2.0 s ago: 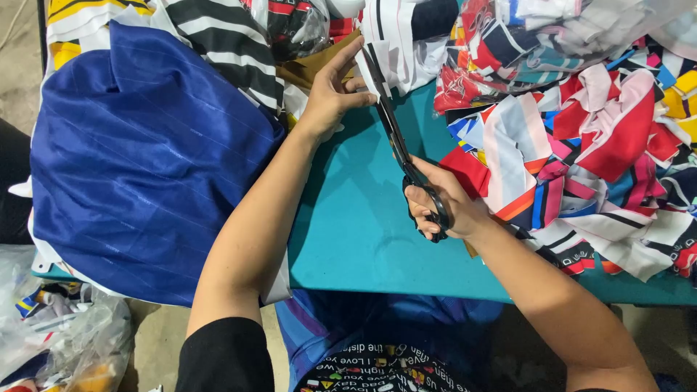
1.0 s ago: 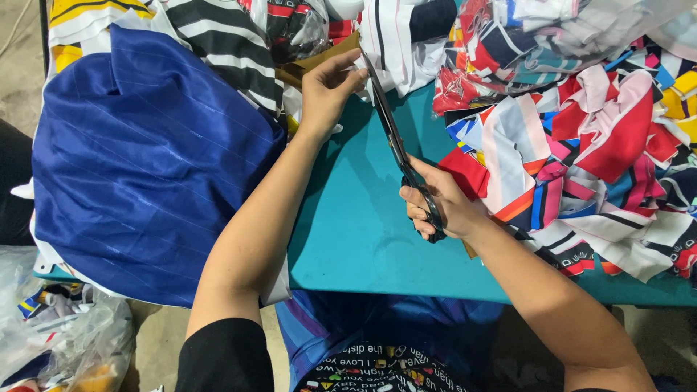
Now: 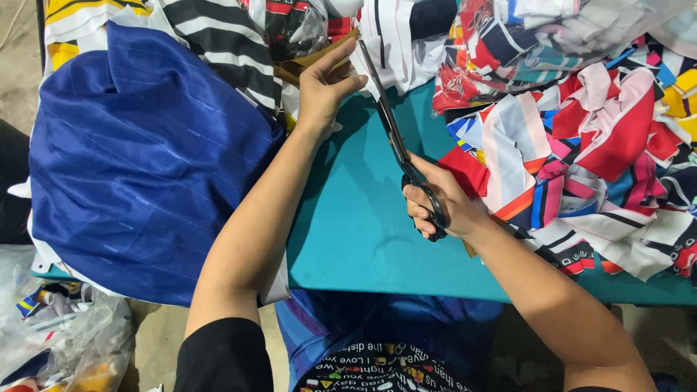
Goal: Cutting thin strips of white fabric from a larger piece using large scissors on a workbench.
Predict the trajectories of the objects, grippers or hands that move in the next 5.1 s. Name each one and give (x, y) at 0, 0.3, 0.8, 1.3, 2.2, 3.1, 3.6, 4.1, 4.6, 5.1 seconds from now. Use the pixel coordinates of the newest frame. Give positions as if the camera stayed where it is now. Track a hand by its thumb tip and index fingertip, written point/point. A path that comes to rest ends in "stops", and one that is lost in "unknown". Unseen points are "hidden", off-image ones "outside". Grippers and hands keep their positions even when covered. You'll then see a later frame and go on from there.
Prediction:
large black scissors: (402, 157) (404, 157) (403, 157) (402, 155) (404, 157) (480, 143) (501, 160) (490, 119) (477, 82) (411, 150)
white fabric with thin black stripe: (378, 49) (377, 49) (377, 50) (374, 50) (372, 51) (379, 55) (307, 43) (318, 70) (363, 84) (373, 74)
black and red fabric strip with white symbols: (566, 256) (566, 256) (566, 256) (566, 256) (566, 256) (539, 289) (502, 246) (512, 214) (523, 177) (537, 131)
left hand: (364, 79)/(354, 43) (368, 85)/(358, 39) (369, 85)/(358, 36) (373, 89)/(356, 31) (347, 59)/(343, 33) (356, 83)/(367, 80) (294, 82)/(301, 77) (333, 126)/(345, 113) (364, 131)/(366, 109) (353, 106)/(351, 84)
right hand: (404, 189)/(393, 145) (409, 188)/(394, 147) (406, 191)/(395, 149) (406, 189)/(395, 147) (406, 188)/(399, 151) (484, 218)/(508, 164) (511, 231)/(537, 175) (493, 171)/(514, 132) (454, 154)/(482, 105) (433, 210)/(398, 172)

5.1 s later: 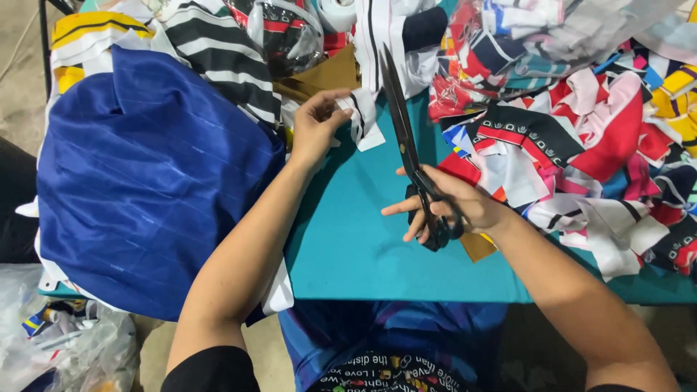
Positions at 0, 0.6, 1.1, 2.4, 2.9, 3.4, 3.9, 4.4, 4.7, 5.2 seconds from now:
large black scissors: (406, 152) (410, 160) (396, 173) (395, 175) (394, 175) (395, 174) (389, 175) (376, 174) stops
left hand: (350, 112)/(347, 92) (365, 132)/(370, 124) (353, 105)/(348, 82) (340, 95)/(343, 75) (340, 91)/(336, 72) (343, 98)/(337, 75) (352, 110)/(347, 74) (355, 120)/(344, 69) stops
right hand: (430, 210)/(395, 174) (456, 210)/(404, 176) (459, 211)/(391, 195) (457, 217)/(403, 209) (457, 219)/(387, 196) (458, 219)/(403, 210) (437, 225)/(391, 209) (385, 220)/(375, 205) (398, 221)/(378, 205) (399, 222)/(379, 205)

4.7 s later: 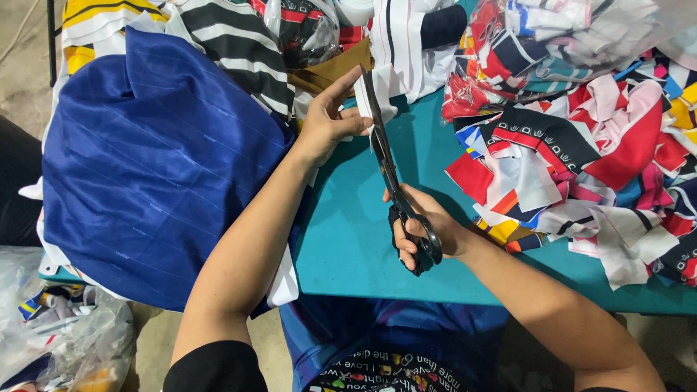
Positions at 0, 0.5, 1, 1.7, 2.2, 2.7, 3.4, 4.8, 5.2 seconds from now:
large black scissors: (389, 174) (390, 172) (390, 172) (390, 172) (391, 171) (390, 171) (392, 170) (399, 164) (398, 165)
left hand: (369, 122)/(360, 69) (370, 122)/(356, 66) (369, 123)/(354, 63) (371, 126)/(358, 64) (368, 126)/(357, 65) (369, 125)/(354, 62) (370, 119)/(363, 70) (384, 126)/(384, 114) (371, 116)/(377, 115)
right hand: (408, 223)/(386, 206) (408, 224)/(388, 206) (409, 222)/(385, 202) (417, 225)/(379, 194) (413, 223)/(382, 198) (413, 224)/(383, 197) (415, 218)/(383, 194) (410, 199)/(386, 181) (406, 200)/(384, 183)

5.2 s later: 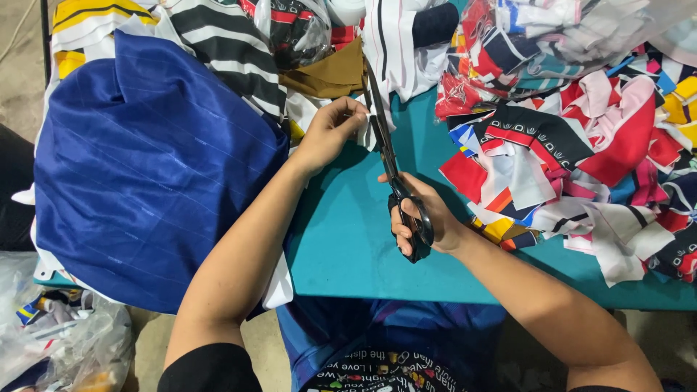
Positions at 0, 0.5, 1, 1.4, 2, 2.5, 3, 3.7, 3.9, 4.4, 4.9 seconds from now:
large black scissors: (392, 164) (392, 162) (389, 164) (390, 164) (387, 164) (386, 167) (389, 175) (471, 180) (471, 177) (488, 155) (484, 151)
left hand: (365, 115)/(371, 114) (351, 116)/(361, 97) (355, 95)/(351, 119) (359, 105)/(352, 104) (359, 126)/(361, 120) (357, 126)/(355, 121) (331, 73)/(320, 93) (337, 79)/(344, 74) (339, 81)/(347, 80) (340, 84)/(349, 83) (348, 89)/(358, 86)
right hand: (400, 199)/(379, 182) (402, 198)/(380, 181) (400, 201)/(377, 184) (399, 201)/(377, 185) (398, 201)/(376, 184) (404, 202)/(374, 184) (406, 217)/(385, 188) (494, 256)/(511, 186) (485, 253)/(524, 202) (484, 216)/(526, 193) (479, 200)/(510, 189)

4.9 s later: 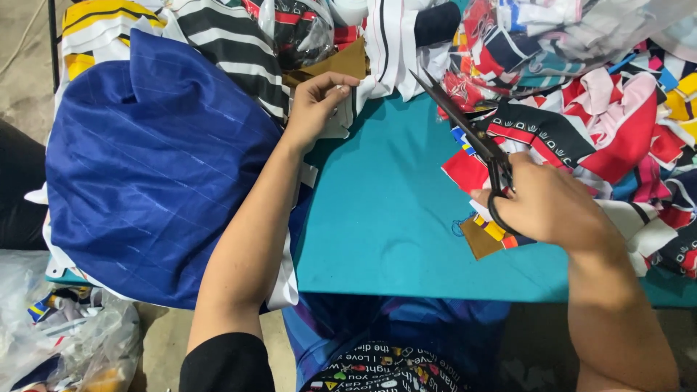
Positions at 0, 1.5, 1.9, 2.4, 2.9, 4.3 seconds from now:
large black scissors: (485, 147) (419, 149) (415, 153) (416, 156) (404, 158) (390, 162)
white fabric with thin black stripe: (376, 76) (378, 73) (378, 62) (376, 62) (378, 65) (377, 71)
left hand: (349, 87)/(359, 84) (367, 119)/(374, 102) (365, 98)/(361, 79) (357, 93)/(355, 69) (362, 104)/(362, 61) (368, 118)/(359, 56)
right hand: (479, 196)/(511, 185) (440, 203)/(411, 172) (474, 186)/(418, 188) (484, 184)/(424, 189) (453, 190)/(396, 174) (404, 212)/(382, 185)

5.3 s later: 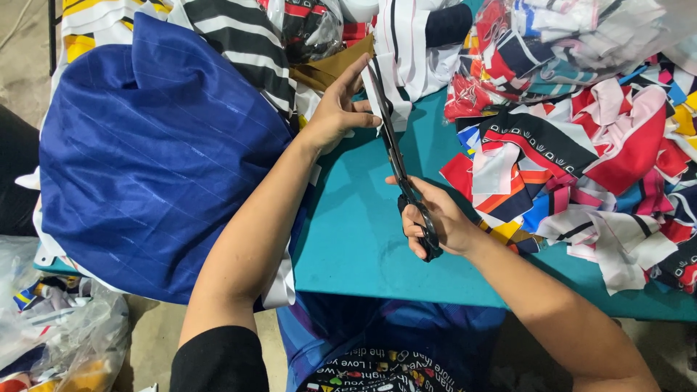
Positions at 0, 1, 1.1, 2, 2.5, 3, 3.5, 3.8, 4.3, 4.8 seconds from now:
left hand: (378, 122)/(370, 54) (380, 125)/(373, 54) (380, 125)/(372, 54) (371, 88)/(372, 54) (367, 92)/(363, 57) (364, 94)/(362, 54) (365, 97)/(361, 48) (366, 94)/(364, 49) (375, 109)/(369, 52) (381, 116)/(366, 48)
right hand: (412, 212)/(387, 182) (409, 209)/(387, 178) (408, 205)/(387, 179) (405, 212)/(388, 176) (406, 217)/(387, 178) (416, 204)/(390, 174) (418, 205)/(396, 163) stops

